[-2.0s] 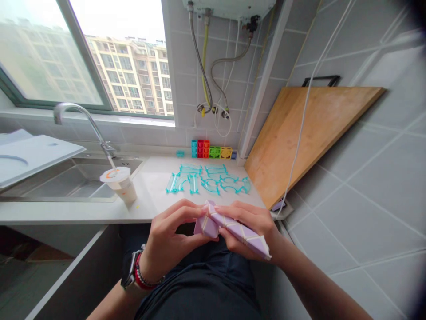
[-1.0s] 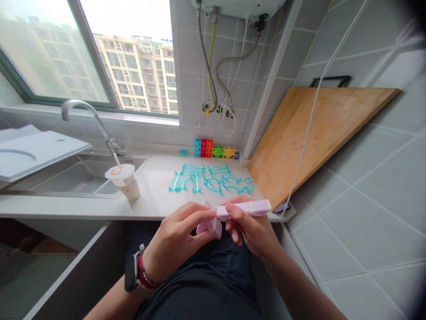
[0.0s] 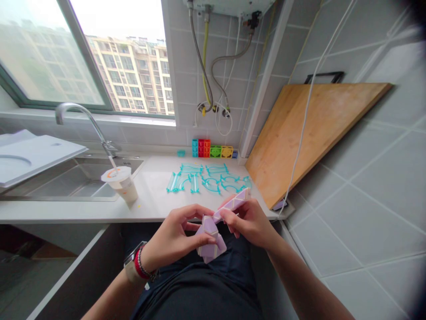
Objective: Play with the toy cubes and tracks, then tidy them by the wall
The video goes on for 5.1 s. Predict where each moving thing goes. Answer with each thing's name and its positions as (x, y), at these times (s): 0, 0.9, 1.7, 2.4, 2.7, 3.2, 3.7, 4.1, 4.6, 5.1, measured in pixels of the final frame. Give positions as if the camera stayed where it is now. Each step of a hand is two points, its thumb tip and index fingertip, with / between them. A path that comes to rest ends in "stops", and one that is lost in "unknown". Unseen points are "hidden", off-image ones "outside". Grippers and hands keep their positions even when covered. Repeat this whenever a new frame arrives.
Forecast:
lilac twist snake puzzle: (214, 229) (207, 211) (212, 212) (214, 211) (212, 212) (213, 214) (213, 214) (215, 214) (216, 217) (209, 232)
left hand: (215, 241)/(216, 220) (205, 220)/(204, 206) (212, 223)/(211, 203) (212, 219)/(207, 202) (211, 221)/(207, 206) (213, 220)/(208, 212) (206, 215)/(207, 212) (211, 217)/(210, 212) (219, 226)/(213, 202) (216, 218)/(217, 223)
right hand: (220, 212)/(221, 220) (213, 216)/(210, 201) (221, 219)/(222, 203) (217, 212)/(218, 203) (217, 213)/(216, 204) (215, 215)/(216, 209) (210, 215)/(215, 215) (210, 218)/(213, 206) (223, 215)/(218, 212) (224, 212)/(224, 206)

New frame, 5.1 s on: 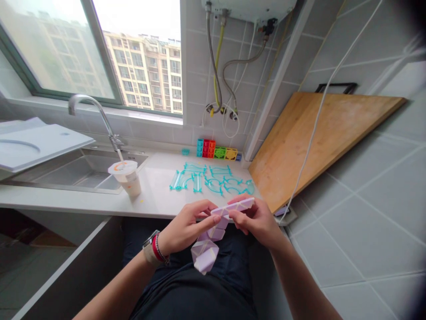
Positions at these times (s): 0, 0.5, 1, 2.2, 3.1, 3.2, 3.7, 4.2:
lilac twist snake puzzle: (214, 231) (212, 227) (212, 230) (218, 217) (219, 221) (221, 223) (221, 218) (218, 209)
left hand: (222, 218)/(222, 223) (221, 214)/(227, 211) (220, 218)/(229, 209) (209, 221)/(220, 212) (213, 226)/(221, 215) (213, 228)/(224, 220) (210, 224)/(223, 220) (219, 227)/(215, 196)
right hand: (230, 212)/(229, 207) (229, 211)/(228, 206) (232, 203)/(238, 210) (227, 219)/(230, 228) (228, 233)/(225, 221) (229, 223)/(226, 224) (230, 212)/(231, 206) (231, 205)/(232, 209)

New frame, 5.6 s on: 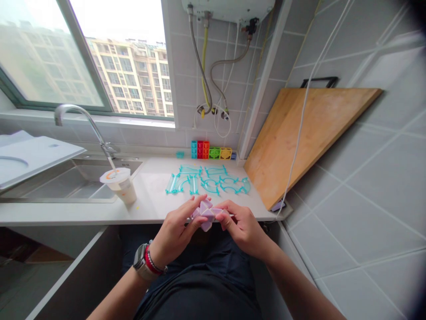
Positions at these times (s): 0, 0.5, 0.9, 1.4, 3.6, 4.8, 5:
lilac twist snake puzzle: (206, 214) (203, 207) (205, 218) (200, 237) (206, 251) (190, 238) (191, 234)
left hand: (204, 219)/(208, 196) (203, 222)/(218, 209) (199, 225)/(209, 204) (201, 216)/(211, 207) (203, 241)/(211, 253) (183, 218)/(195, 223) (185, 222)/(196, 222)
right hand: (218, 216)/(213, 216) (214, 222)/(221, 231) (213, 234)/(209, 219) (210, 208)/(210, 214) (205, 241)/(213, 247) (194, 207)/(204, 227) (194, 207)/(203, 228)

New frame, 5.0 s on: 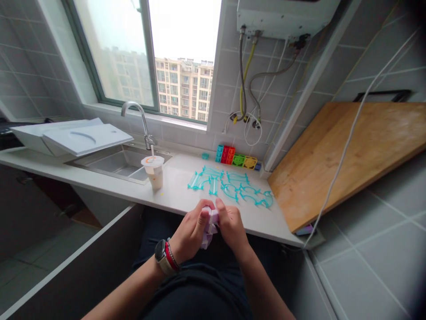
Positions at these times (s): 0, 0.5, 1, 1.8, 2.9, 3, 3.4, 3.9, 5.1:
lilac twist snake puzzle: (209, 226) (214, 224) (215, 222) (217, 217) (212, 225) (210, 225) (211, 225) (195, 213) (189, 166)
left hand: (207, 211)/(215, 216) (220, 250)/(221, 205) (221, 245)/(225, 209) (221, 235)/(227, 205) (213, 207)/(217, 201) (211, 206)/(215, 200) (214, 206)/(215, 201) (185, 189)/(195, 189) (190, 161)/(188, 161)
right hand: (216, 201)/(221, 225) (223, 208)/(227, 228) (225, 215)/(224, 222) (231, 206)/(226, 214) (215, 222)/(215, 224) (214, 223)/(214, 224) (216, 221)/(215, 219) (219, 224)/(215, 217) (234, 202)/(231, 205)

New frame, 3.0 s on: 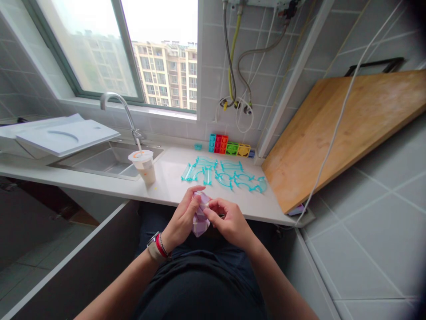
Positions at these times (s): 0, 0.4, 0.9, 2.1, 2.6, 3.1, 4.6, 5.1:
lilac twist snake puzzle: (200, 214) (201, 214) (187, 204) (180, 160) (180, 155) (183, 155) stops
left hand: (201, 196)/(206, 190) (204, 196)/(206, 191) (174, 181)/(185, 180) (181, 153)/(179, 153) (183, 148)/(181, 150) (187, 148)/(184, 147) (184, 176)/(180, 176) (186, 176)/(182, 174)
right hand: (205, 212)/(205, 214) (207, 210)/(206, 209) (210, 213)/(207, 206) (228, 191)/(225, 194) (226, 193)/(222, 198) (226, 194)/(222, 198) (224, 195)/(222, 199) (222, 196)/(221, 200)

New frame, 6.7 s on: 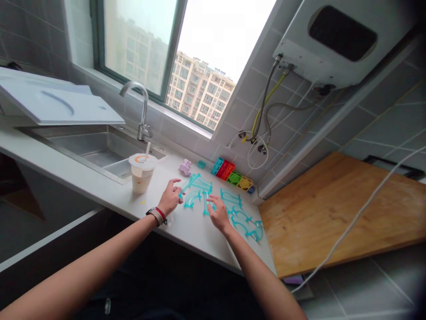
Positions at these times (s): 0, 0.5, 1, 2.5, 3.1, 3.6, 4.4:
straight teal track piece: (186, 188) (210, 169) (189, 166) (188, 170) (196, 173) (206, 180) (197, 177)
straight teal track piece: (202, 185) (202, 185) (202, 185) (201, 185) (218, 176) (213, 182) (217, 178)
left hand: (182, 188)/(182, 181) (208, 175)/(208, 170) (189, 158)/(196, 165) (192, 164)/(195, 175) (199, 167)/(202, 179) (204, 178)/(208, 188) (200, 171)/(202, 179)
right hand: (210, 204)/(207, 200) (231, 188)/(229, 187) (207, 187)/(205, 184) (206, 189)/(206, 184) (217, 177)/(218, 175) (210, 183)/(214, 179) (214, 180)/(214, 176)

